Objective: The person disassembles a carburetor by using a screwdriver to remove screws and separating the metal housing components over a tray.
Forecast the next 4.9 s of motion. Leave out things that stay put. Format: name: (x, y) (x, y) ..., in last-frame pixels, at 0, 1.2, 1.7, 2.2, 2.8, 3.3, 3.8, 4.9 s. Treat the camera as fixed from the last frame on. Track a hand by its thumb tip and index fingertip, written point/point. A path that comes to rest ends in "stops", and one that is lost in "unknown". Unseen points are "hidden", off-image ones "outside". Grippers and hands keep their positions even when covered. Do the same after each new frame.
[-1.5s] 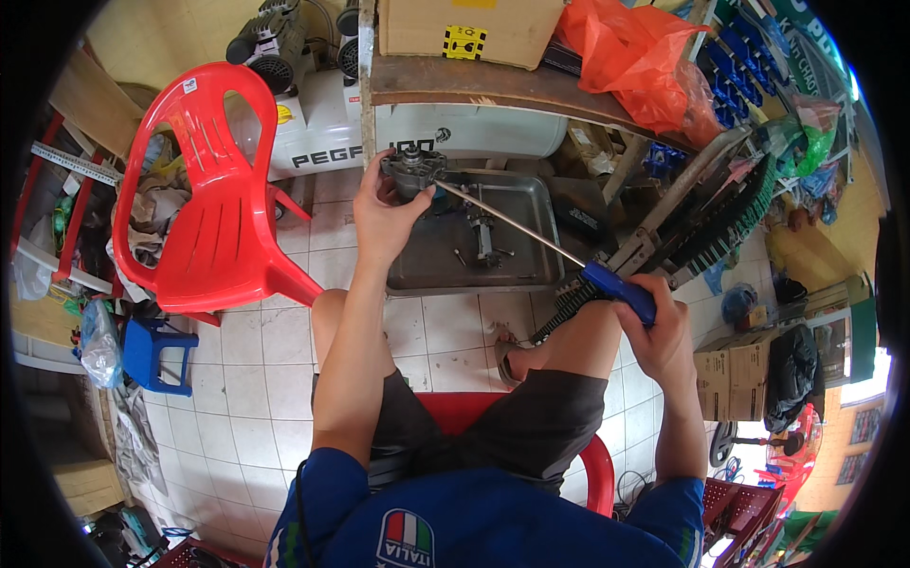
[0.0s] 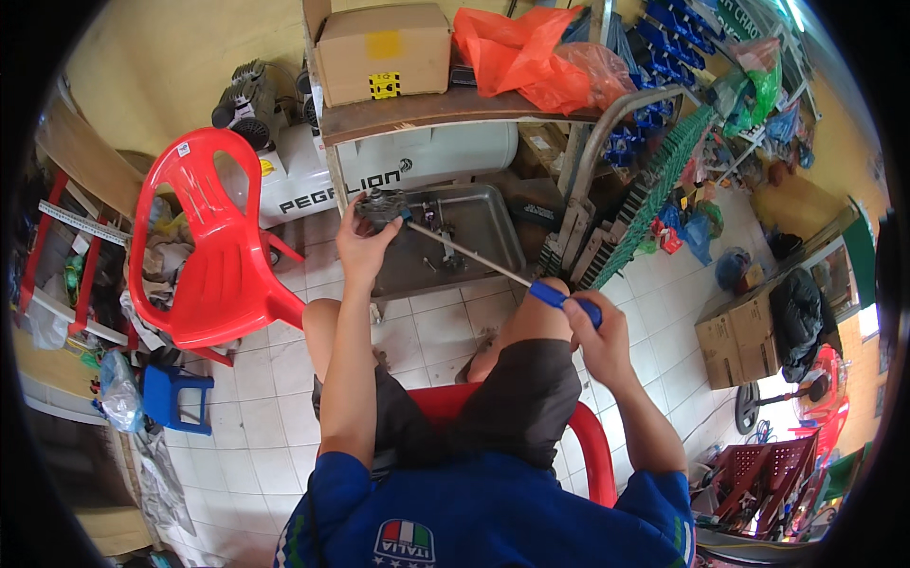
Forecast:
long blue-handled screwdriver: (515, 278) (494, 248) (490, 244) (496, 243) (493, 243) (494, 242) (492, 243) (492, 253)
dark cylindrical metal housing: (381, 212) (387, 252) (388, 260) (390, 267) stops
left hand: (396, 221)/(367, 193) (396, 269)/(364, 254) (394, 271)/(365, 267) (388, 273)/(356, 255) (374, 237)/(349, 219) (384, 231)/(360, 206) (387, 227)/(367, 206) (379, 213)/(354, 198)
right hand: (568, 304)/(566, 304) (506, 262)/(502, 273) (502, 258)/(497, 270) (501, 258)/(498, 270) (505, 256)/(498, 271) (508, 255)/(500, 271) (508, 256)/(500, 272) (490, 278)/(513, 267)

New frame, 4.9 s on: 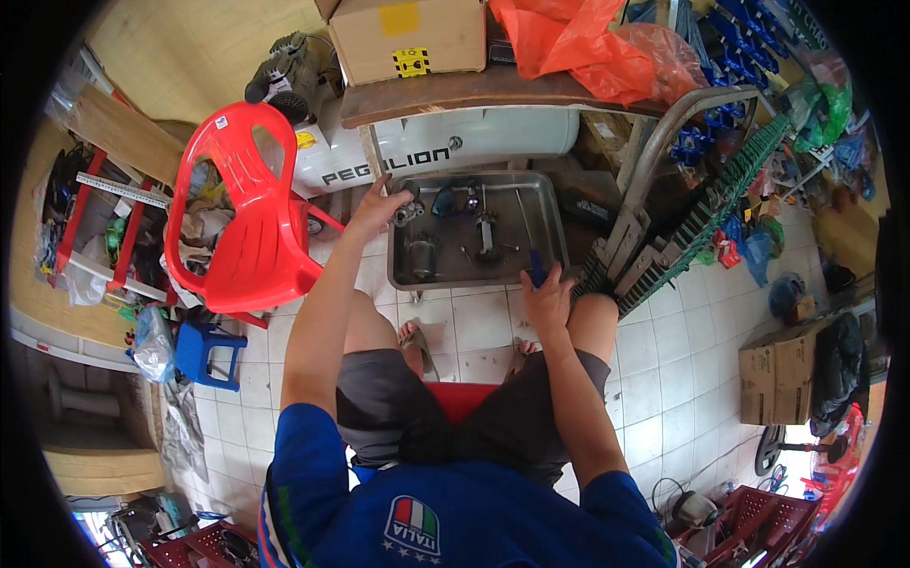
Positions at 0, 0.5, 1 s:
silver cast metal end housing: (407, 207) (468, 255) (490, 236)
left hand: (411, 196)/(389, 177) (481, 250)/(463, 213) (455, 191)/(423, 190)
right hand: (527, 275)/(554, 265) (469, 271)/(475, 228) (470, 257)/(492, 231)

